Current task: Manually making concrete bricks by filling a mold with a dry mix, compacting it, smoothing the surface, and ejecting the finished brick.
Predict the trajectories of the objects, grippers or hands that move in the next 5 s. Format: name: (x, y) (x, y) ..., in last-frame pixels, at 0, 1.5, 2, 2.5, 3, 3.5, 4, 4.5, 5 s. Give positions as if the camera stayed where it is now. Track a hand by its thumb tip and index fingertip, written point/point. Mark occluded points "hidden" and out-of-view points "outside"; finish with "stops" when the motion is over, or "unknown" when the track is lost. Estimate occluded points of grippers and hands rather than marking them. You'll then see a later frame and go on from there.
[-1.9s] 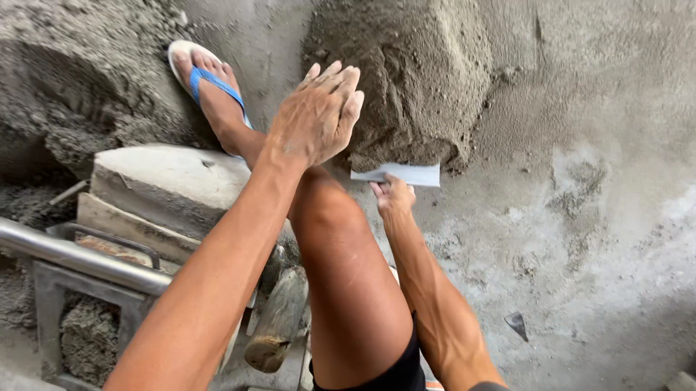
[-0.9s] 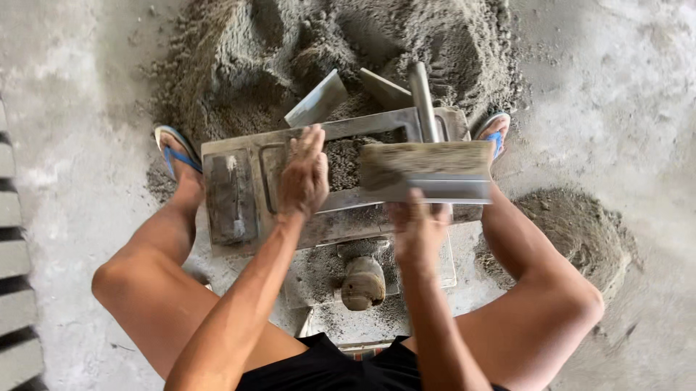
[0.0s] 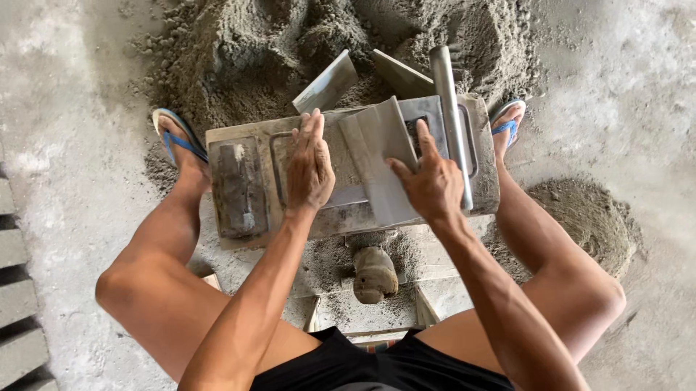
steel scraper with rolled grip: (381, 161) (341, 170) (462, 102) (503, 133) (660, 274) (617, 273) stops
metal press lid with handle: (238, 188) (238, 188) (238, 188) (238, 188) (238, 188) (238, 188) (233, 172) (230, 174) (387, 152)
left hand: (322, 149)/(324, 121) (318, 160)/(316, 129) (334, 156)/(336, 125) (355, 150)/(360, 118) (613, 235)/(630, 228) (503, 153)/(513, 132) (260, 172)/(223, 185) (243, 172)/(207, 171) (406, 175)/(398, 139)
right hand: (390, 168)/(419, 129) (338, 180)/(362, 158) (471, 112)/(494, 107) (518, 139)/(535, 131) (695, 285)/outside (571, 174)/(587, 150) (309, 165)/(306, 153) (491, 153)/(491, 140) (476, 164)/(467, 173)

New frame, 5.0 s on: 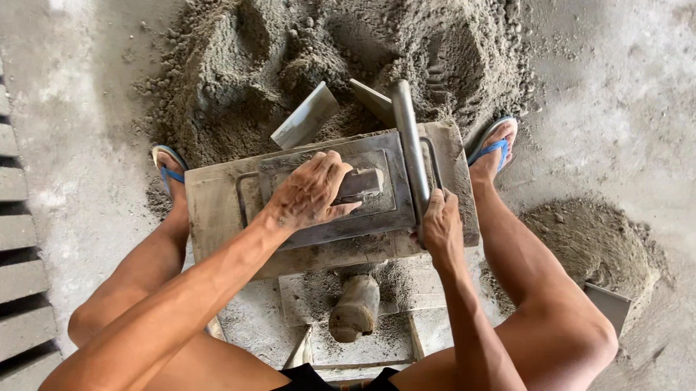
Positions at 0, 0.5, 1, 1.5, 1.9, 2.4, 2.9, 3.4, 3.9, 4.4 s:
metal press lid with handle: (343, 187) (343, 185) (345, 182) (329, 191) (331, 195) (330, 196) (330, 188) (328, 193) (339, 188) (339, 188)
steel pipe: (413, 161) (414, 158) (403, 194) (351, 193) (348, 201) (333, 196) (349, 230) (355, 223) (464, 206) (441, 164)
left hand: (359, 211)/(349, 175) (362, 206)/(349, 173) (370, 212)/(352, 168) (316, 232)/(294, 174) (315, 231)/(295, 174) (317, 234)/(297, 175) (318, 235)/(296, 174) (320, 237)/(295, 177) (248, 166)/(250, 173) (252, 172)/(253, 182)
right hand: (440, 194)/(438, 200) (443, 203)/(448, 192) (392, 175)/(396, 194) (326, 165)/(333, 187) (323, 172)/(336, 201) (308, 195)/(330, 200) (327, 211)/(346, 235) (342, 213)/(346, 229) (454, 182)/(456, 207) (445, 158)/(450, 144)

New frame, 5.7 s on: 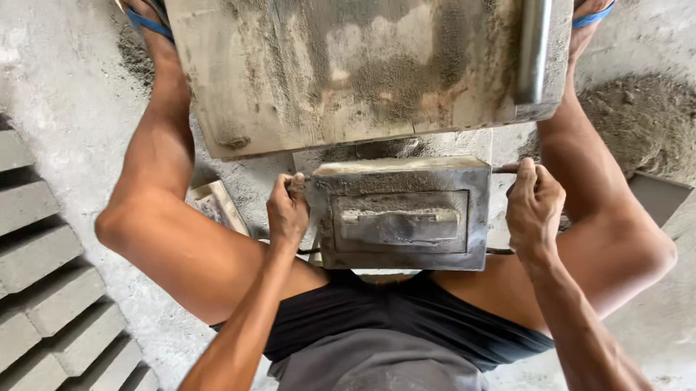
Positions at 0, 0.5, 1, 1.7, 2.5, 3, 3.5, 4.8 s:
metal brick mold with handles: (400, 217) (396, 179) (394, 152) stops
metal press lid with handle: (399, 223) (394, 215) (394, 215) (389, 208) (229, 60) (220, 64) stops
fresh concrete brick: hidden (390, 189) (390, 189) (390, 189) (390, 189) (392, 204) (365, 123) hidden
left hand: (299, 179)/(300, 197) (325, 170)/(327, 180) (322, 170)/(332, 180) (404, 235)/(392, 187) (246, 71)/(218, 73) (318, 176)/(342, 181) (217, 91)/(279, 87) unknown
right hand: (533, 166)/(512, 179) (484, 160)/(473, 169) (507, 194)/(499, 170) (445, 251)/(432, 218) (342, 59)/(313, 19) (465, 165)/(448, 172) (457, 84)/(442, 110) unknown

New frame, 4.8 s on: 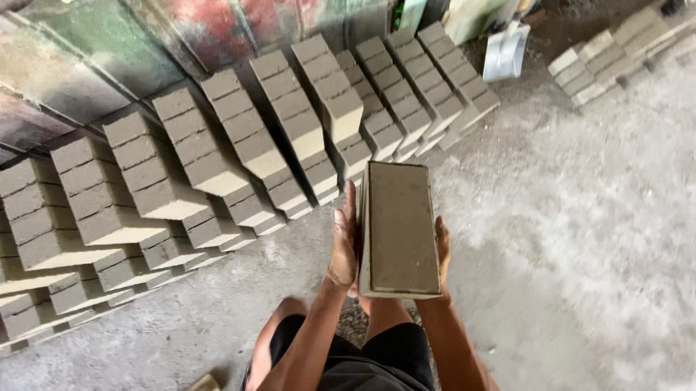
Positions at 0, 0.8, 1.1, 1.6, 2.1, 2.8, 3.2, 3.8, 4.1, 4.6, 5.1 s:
fresh concrete brick: (400, 229) outside (377, 20) (354, 20) (350, 26) (348, 30) (348, 30) hidden hidden hidden hidden
black rectangular base plate: (362, 234) (434, 55) (388, 60) (361, 52) (358, 57) (387, 59) (413, 56) (235, 300) (182, 367) outside outside
left hand: (340, 209)/(352, 178) (392, 27)/(382, 20) (362, 39)/(355, 36) (337, 39)/(335, 46) (336, 42)/(329, 47) (371, 63)/(365, 59) (376, 100)/(381, 103) (265, 340)/(269, 321) outside outside outside
right hand: (433, 233)/(426, 217) (434, 6)/(416, 14) (388, 24)/(380, 41) (361, 22)/(356, 30) (359, 26)/(354, 45) (387, 41)/(380, 50) (407, 28)/(408, 43) (205, 274)/(217, 271) (141, 340)/(129, 340) outside outside

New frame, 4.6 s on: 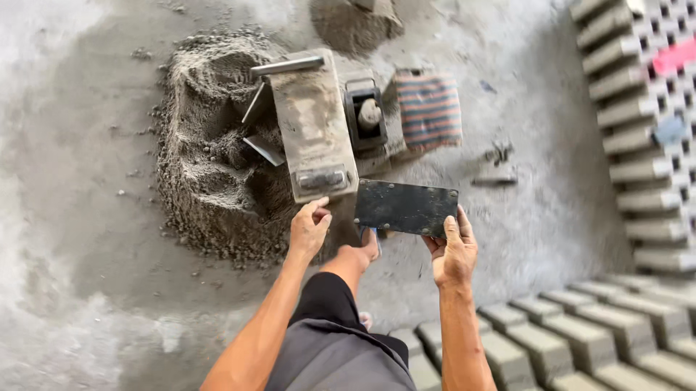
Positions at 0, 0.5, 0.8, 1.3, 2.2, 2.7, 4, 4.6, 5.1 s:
flat scooping plate: (264, 149) (264, 149) (264, 149) (264, 149) (264, 149) (264, 149) (264, 149) (264, 149) (244, 160)
flat scooping plate: (256, 104) (256, 104) (256, 104) (256, 104) (256, 104) (256, 104) (256, 104) (256, 104) (236, 123)
metal brick mold with handles: (367, 115) (367, 115) (367, 115) (367, 115) (367, 115) (367, 115) (348, 109) (310, 121) (310, 121)
black rectangular base plate: (406, 209) (349, 68) (318, 58) (335, 105) (309, 123) stops
left hand: (329, 219)/(330, 206) (309, 99)/(313, 107) (308, 87)/(311, 100) (339, 129)/(337, 148) (318, 128)/(313, 150) (337, 145)/(339, 143) (341, 161)/(351, 157) (284, 169)/(287, 173) (250, 167)/(251, 172)
right hand: (452, 222)/(460, 210) (389, 42)/(392, 30) (333, 24)/(324, 8) (330, 86)/(324, 78) (310, 101)/(299, 97) (303, 84)/(315, 83) (326, 60)/(332, 65) (280, 77)/(275, 78) (236, 115)/(227, 115)

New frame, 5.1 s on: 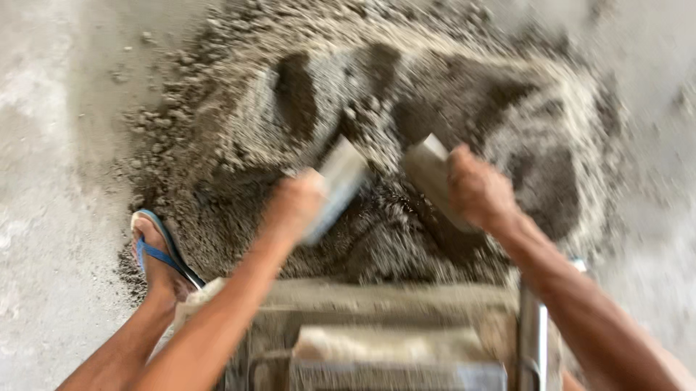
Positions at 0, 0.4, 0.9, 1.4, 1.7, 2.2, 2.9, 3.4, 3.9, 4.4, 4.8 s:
flat scooping plate: (335, 187) (244, 83) (309, 170) (331, 189) (348, 268) (373, 376) (370, 280) (327, 184) (275, 296) (324, 382) outside
flat scooping plate: (434, 179) (350, 60) (391, 148) (452, 182) (529, 245) outside outside (357, 248) (376, 299) outside (512, 390)
left hand: (319, 195)/(314, 192) (244, 117)/(245, 126) (308, 202)/(313, 203) (321, 226)/(326, 210) (324, 311)/(318, 263) (341, 376)/(336, 364) (335, 319)/(343, 288) (314, 218)/(312, 204) (271, 323)/(263, 281) outside outside
right hand: (451, 184)/(455, 163) (364, 70)/(368, 68) (389, 161)/(393, 166) (447, 204)/(438, 217) (504, 290)/(488, 294) outside outside (383, 258)/(387, 256) (430, 324)/(418, 317) outside outside

